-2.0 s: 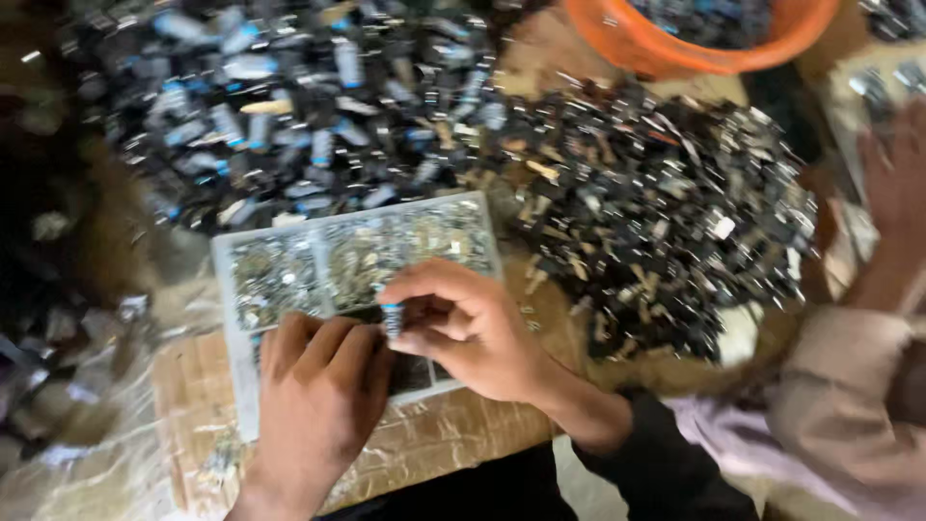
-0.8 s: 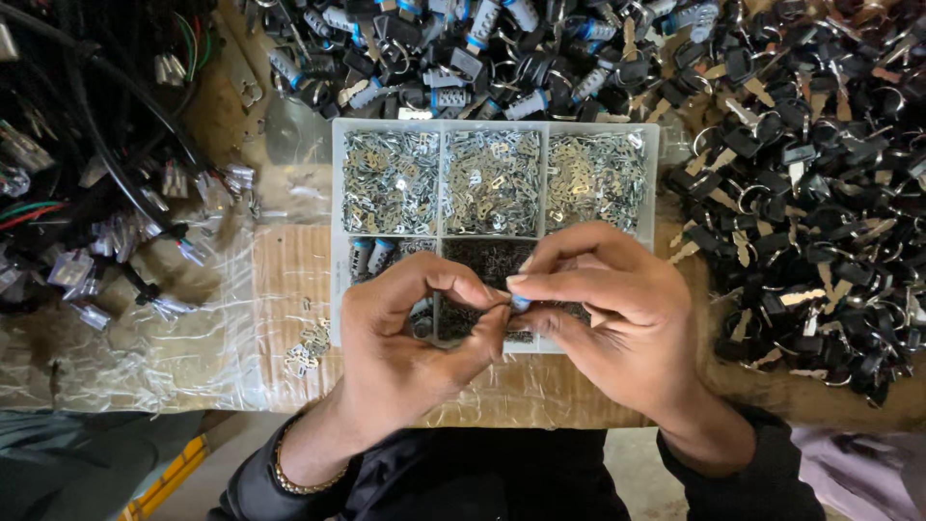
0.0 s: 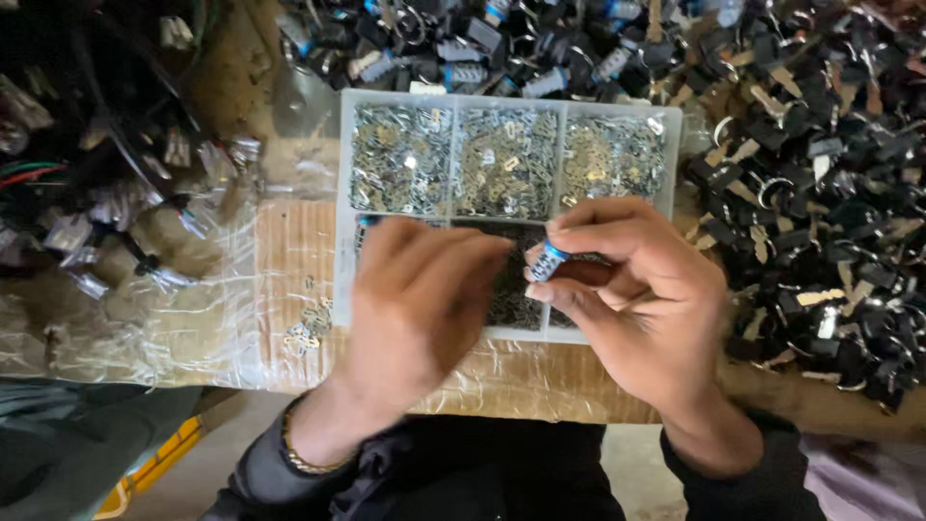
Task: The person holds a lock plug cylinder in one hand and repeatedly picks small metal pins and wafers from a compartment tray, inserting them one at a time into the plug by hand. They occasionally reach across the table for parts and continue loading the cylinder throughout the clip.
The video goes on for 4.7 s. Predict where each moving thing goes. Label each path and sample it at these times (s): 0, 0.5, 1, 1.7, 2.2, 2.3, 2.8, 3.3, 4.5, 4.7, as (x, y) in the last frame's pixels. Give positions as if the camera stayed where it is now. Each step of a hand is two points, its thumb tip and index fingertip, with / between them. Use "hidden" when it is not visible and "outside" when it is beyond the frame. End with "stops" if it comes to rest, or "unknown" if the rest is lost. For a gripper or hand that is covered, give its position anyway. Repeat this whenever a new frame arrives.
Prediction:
grey lock plug with blue cap: (547, 262) (538, 282) (528, 297) (584, 242) (620, 479) (620, 490) (732, 467) (784, 423) (651, 503) (654, 516)
pair of black-headed keys on a ring: hidden hidden hidden hidden hidden hidden (589, 479) (697, 377) stops
left hand: (496, 262)/(500, 242) (505, 294)/(496, 280) (501, 299)/(488, 280) (492, 298)/(487, 286) (706, 218)/(726, 211) (728, 207)/(759, 189) (549, 477)/(552, 466) (513, 471)/(520, 450) (569, 427)/(580, 370) (568, 425)/(587, 380)
right hand: (547, 283)/(560, 242) (537, 296)/(557, 268) (517, 314)/(548, 288) (572, 277)/(606, 225) (605, 505)/(643, 474) (602, 510)/(638, 479) (710, 486)/(766, 460) (752, 439)/(815, 418) outside/(671, 494) outside/(669, 492)

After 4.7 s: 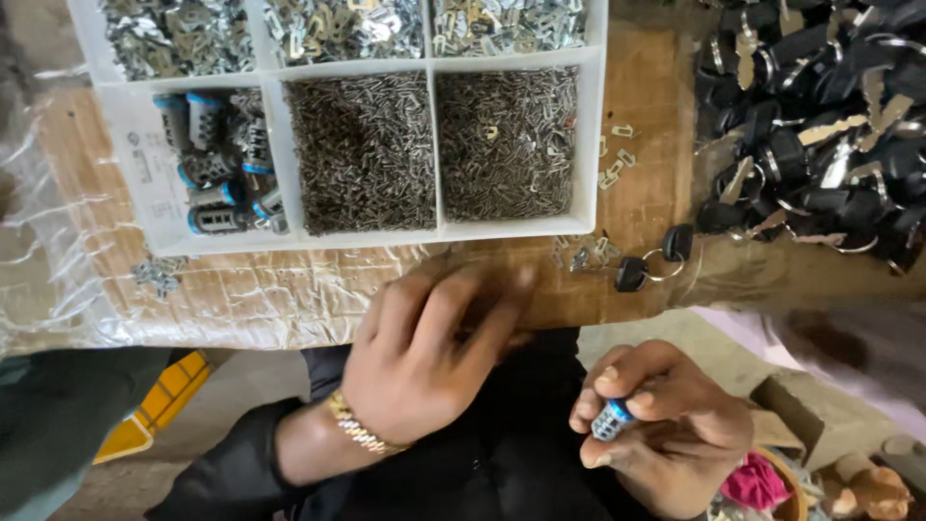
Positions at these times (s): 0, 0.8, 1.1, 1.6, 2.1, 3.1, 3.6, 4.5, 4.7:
grey lock plug with blue cap: (611, 420) (459, 388) (461, 391) (440, 413) (501, 381) (579, 399) (485, 382) (440, 376) (447, 377)
left hand: (509, 336)/(523, 283) (403, 408)/(399, 390) (403, 400)/(391, 395) (431, 407)/(409, 382) (389, 340)/(383, 329) (483, 355)/(524, 312) (448, 404)/(444, 393) (335, 367)/(305, 372) (409, 402)/(399, 398)
right hand: (586, 440)/(626, 394) (465, 419)/(465, 369) (464, 422)/(469, 362) (462, 428)/(452, 397) (493, 410)/(511, 356) (570, 426)/(595, 386) (490, 412)/(497, 362) (441, 399)/(448, 348) (456, 400)/(457, 358)

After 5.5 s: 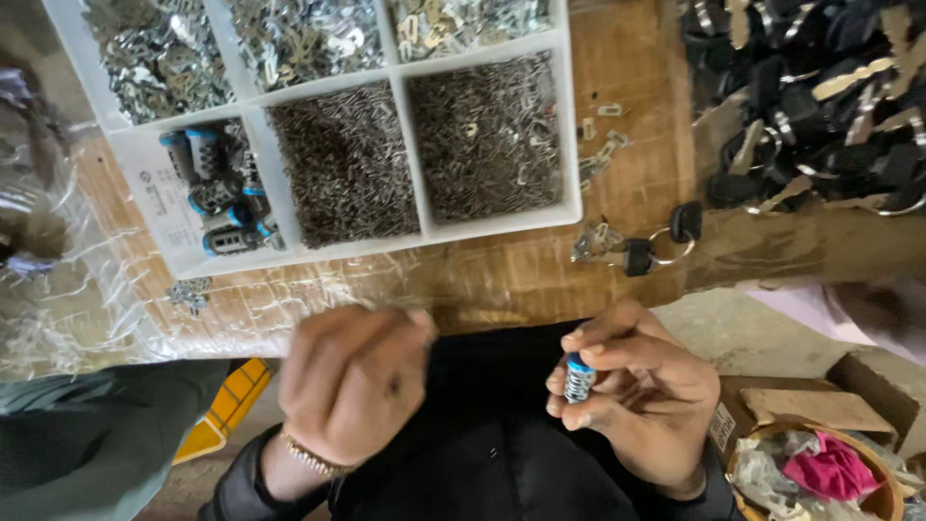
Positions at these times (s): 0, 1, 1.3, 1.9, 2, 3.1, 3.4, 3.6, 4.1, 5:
grey lock plug with blue cap: (577, 378) (518, 373) (545, 373) (514, 369) (520, 385) (517, 432) (737, 336) (721, 317) (464, 446) hidden
pair of black-headed keys on a ring: (664, 243) (664, 243) (664, 243) (664, 243) (664, 243) (664, 243) (682, 230) (630, 338) (404, 462) hidden
left hand: (445, 319)/(442, 317) (456, 336)/(432, 306) (428, 349)/(421, 324) (462, 342)/(440, 280) (441, 350)/(437, 324) (505, 446)/(531, 395) (638, 308)/(669, 250) (566, 327)/(577, 296) (399, 455)/(408, 430) (217, 229)/(169, 188)
right hand: (574, 403)/(587, 352) (519, 399)/(525, 349) (541, 397)/(556, 351) (515, 397)/(527, 353) (519, 406)/(526, 364) (542, 447)/(540, 417) (744, 361)/(754, 324) (725, 333)/(740, 305) (479, 437)/(472, 410) (493, 274)/(505, 185)

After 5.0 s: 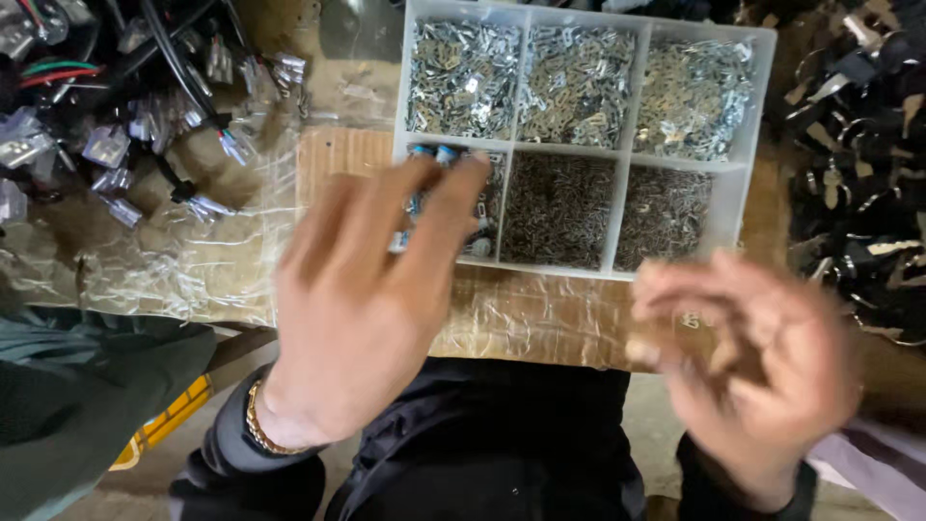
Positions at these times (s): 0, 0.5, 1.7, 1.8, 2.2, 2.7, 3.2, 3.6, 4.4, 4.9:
grey lock plug with blue cap: hidden hidden (649, 196) (648, 198) (636, 225) (632, 225) (619, 230) (609, 232) (635, 219) (633, 231)
left hand: (465, 222)/(463, 183) (460, 187)/(473, 151) (589, 228)/(592, 193) (610, 231)/(591, 204) (611, 225)/(614, 198) (596, 227)/(609, 200) (590, 232)/(591, 220) (596, 231)/(578, 228) (590, 204)/(589, 182) (615, 236)/(606, 211)
right hand: (656, 314)/(717, 248) (621, 195)/(616, 168) (636, 222)/(665, 160) (635, 223)/(662, 164) (637, 235)/(659, 199) (638, 235)/(658, 192) (628, 250)/(648, 206) (618, 239)/(633, 199) (633, 232)/(657, 188) (625, 248)/(654, 210)

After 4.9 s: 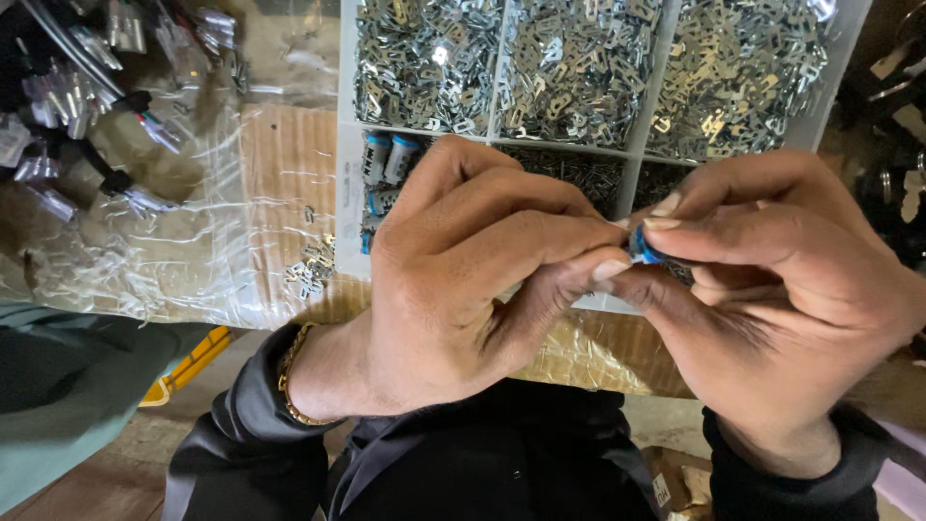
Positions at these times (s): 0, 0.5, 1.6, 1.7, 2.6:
grey lock plug with blue cap: (641, 246) (662, 207) (637, 228) (640, 232) (619, 243)
left hand: (612, 267)/(602, 236) (570, 229)/(555, 207) (585, 247)/(580, 228) (587, 249)/(571, 230) (569, 264)/(559, 249)
right hand: (629, 266)/(669, 226) (651, 237)/(696, 179) (637, 244)/(673, 199) (636, 249)/(672, 205) (621, 263)/(648, 225)

